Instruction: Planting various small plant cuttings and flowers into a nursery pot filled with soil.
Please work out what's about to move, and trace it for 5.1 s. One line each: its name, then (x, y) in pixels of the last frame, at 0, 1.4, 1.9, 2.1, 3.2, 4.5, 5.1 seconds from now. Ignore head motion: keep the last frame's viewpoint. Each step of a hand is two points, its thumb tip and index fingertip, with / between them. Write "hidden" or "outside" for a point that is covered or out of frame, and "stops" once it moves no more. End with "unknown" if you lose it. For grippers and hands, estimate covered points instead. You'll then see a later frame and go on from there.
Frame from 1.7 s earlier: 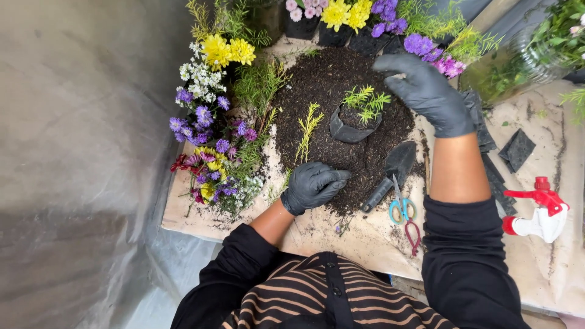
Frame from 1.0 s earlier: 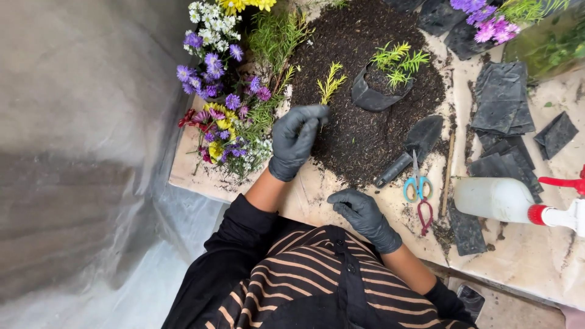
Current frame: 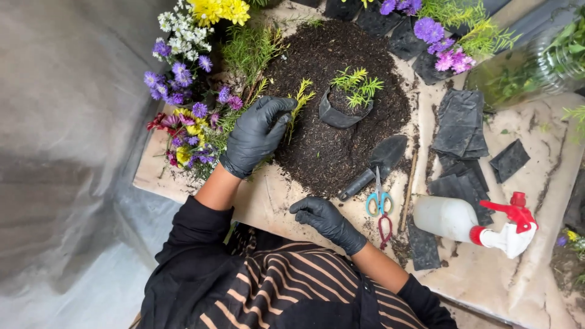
thin yellow-green sprig: (299, 104) (299, 104) (299, 104) (299, 104) (280, 128) (261, 157) (261, 157)
long leafy green cutting: hidden hidden hidden hidden hidden (230, 83) (369, 159)
left hand: (288, 115)/(293, 105) (239, 123)/(246, 112) (271, 135)/(273, 120) (281, 144)/(280, 120) (261, 149)/(258, 132) (259, 109)/(273, 101) (311, 179)/(307, 162)
right hand: (296, 212)/(290, 207) (302, 207)/(295, 203) (300, 204)/(294, 201) (299, 204)/(293, 201) (301, 202)/(293, 200) (319, 189)/(312, 180) (337, 172)/(344, 155)

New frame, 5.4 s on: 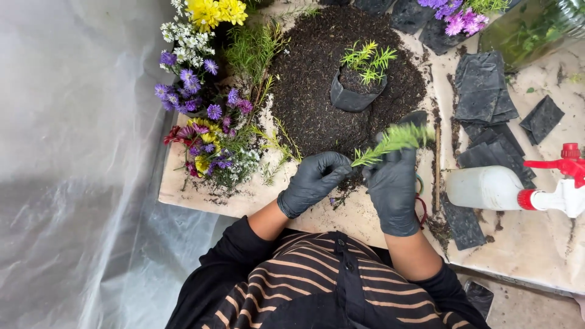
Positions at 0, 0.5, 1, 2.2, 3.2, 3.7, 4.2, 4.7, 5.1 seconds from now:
long leafy green cutting: (391, 143) (397, 146) (383, 149) (386, 157) (388, 160) (385, 155) (383, 156) (384, 159) (398, 99)
left hand: (349, 166)/(352, 167) (345, 169)/(348, 169) (348, 164)/(349, 162) (346, 162)/(346, 157) (351, 169)/(357, 176) (348, 168)/(354, 173) (348, 169)/(348, 171) (344, 168)/(346, 168) (330, 160)/(339, 158)
right hand: (392, 159)/(398, 134) (384, 150)/(396, 133) (365, 169)/(378, 141) (364, 166)/(361, 164) (368, 174)/(372, 148) (373, 167)/(369, 152) (356, 164)/(365, 147) (363, 162)/(366, 150) (379, 92)/(381, 82)

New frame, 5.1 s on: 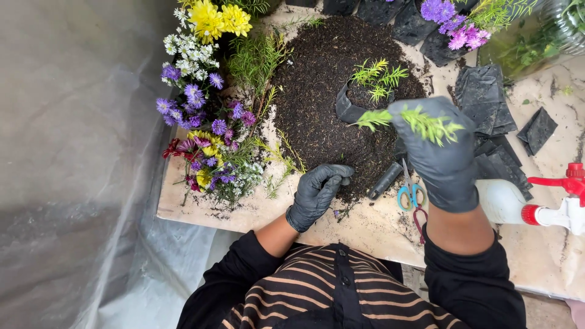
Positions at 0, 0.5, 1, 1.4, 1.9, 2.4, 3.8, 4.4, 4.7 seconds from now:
long leafy green cutting: (413, 122) (409, 77) (393, 75) (391, 75) (391, 74) (389, 72) (374, 74) (388, 75) (388, 75)
left hand: (339, 176)/(347, 174) (339, 176)/(346, 174) (340, 175)/(347, 173) (341, 175)/(348, 173) (341, 177)/(348, 174) (342, 176)/(349, 174) (343, 177)/(349, 174) (344, 171)/(347, 172) (360, 149)/(357, 132)
right hand: (394, 114)/(396, 104) (389, 76)/(399, 68) (392, 77)/(389, 63) (394, 80)/(387, 62) (399, 81)/(387, 61) (399, 81)/(394, 53) (377, 84)/(369, 56) (414, 105)/(418, 92) (398, 103)/(412, 66)

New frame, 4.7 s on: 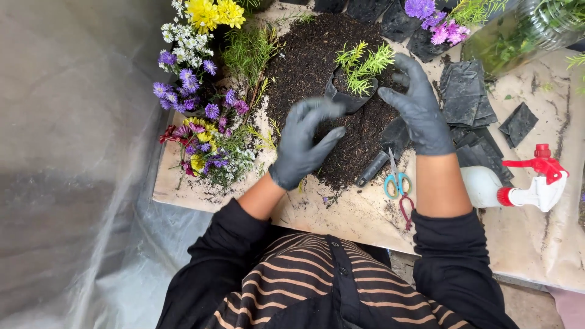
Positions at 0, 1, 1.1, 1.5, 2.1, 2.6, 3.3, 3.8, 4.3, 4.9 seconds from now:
left hand: (344, 130)/(342, 114) (349, 69)/(345, 65) (348, 69)/(345, 61) (352, 67)/(352, 14) (347, 63)/(346, 23) (345, 77)/(347, 18) (349, 69)/(352, 25) (348, 80)/(346, 20) (267, 112)/(259, 82) (277, 169)/(277, 145)
right hand: (381, 89)/(394, 56) (356, 73)/(362, 56) (356, 73)/(362, 55) (355, 72)/(361, 58) (359, 68)/(365, 45) (370, 91)/(384, 46) (366, 75)/(370, 69) (380, 86)/(399, 48) (363, 199)/(358, 190) (356, 212)/(350, 192)

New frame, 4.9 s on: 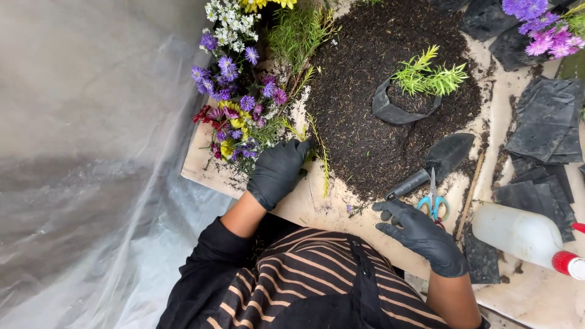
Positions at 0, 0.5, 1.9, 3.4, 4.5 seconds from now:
thin yellow-green sprig: (321, 155) (304, 127) (328, 160) stops
bushy green branch: (298, 37) (298, 37) (298, 37) (428, 140) (367, 98)
left hand: (304, 168)/(308, 143) (285, 140)/(290, 109) (313, 118)/(311, 102) (382, 171)/(387, 167) (341, 118)/(342, 117)
right hand: (378, 227)/(376, 204) (380, 228)/(375, 203) (376, 224)/(375, 201) (428, 152)/(428, 137) (396, 154)/(405, 145)

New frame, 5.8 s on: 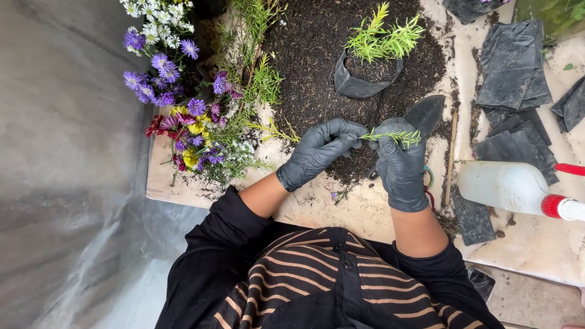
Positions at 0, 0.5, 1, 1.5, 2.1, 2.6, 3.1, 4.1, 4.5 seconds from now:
short green cutting: (393, 137) (387, 134) (388, 134) (388, 136) (388, 138) (386, 139) (387, 139) (417, 48) (418, 43)
left hand: (357, 138)/(362, 135) (356, 137)/(361, 134) (354, 134)/(360, 132) (353, 138)/(356, 134) (356, 137)/(360, 133) (348, 131)/(352, 129) (356, 136)/(358, 133) (341, 125)/(355, 124) (342, 124)/(355, 125)
right hand: (378, 134)/(382, 128) (374, 132)/(376, 126) (378, 130)/(377, 126) (372, 133)/(374, 129) (373, 135)/(375, 131) (373, 136)/(374, 133) (372, 134)/(375, 130) (405, 49)/(414, 45) (405, 49)/(413, 41)

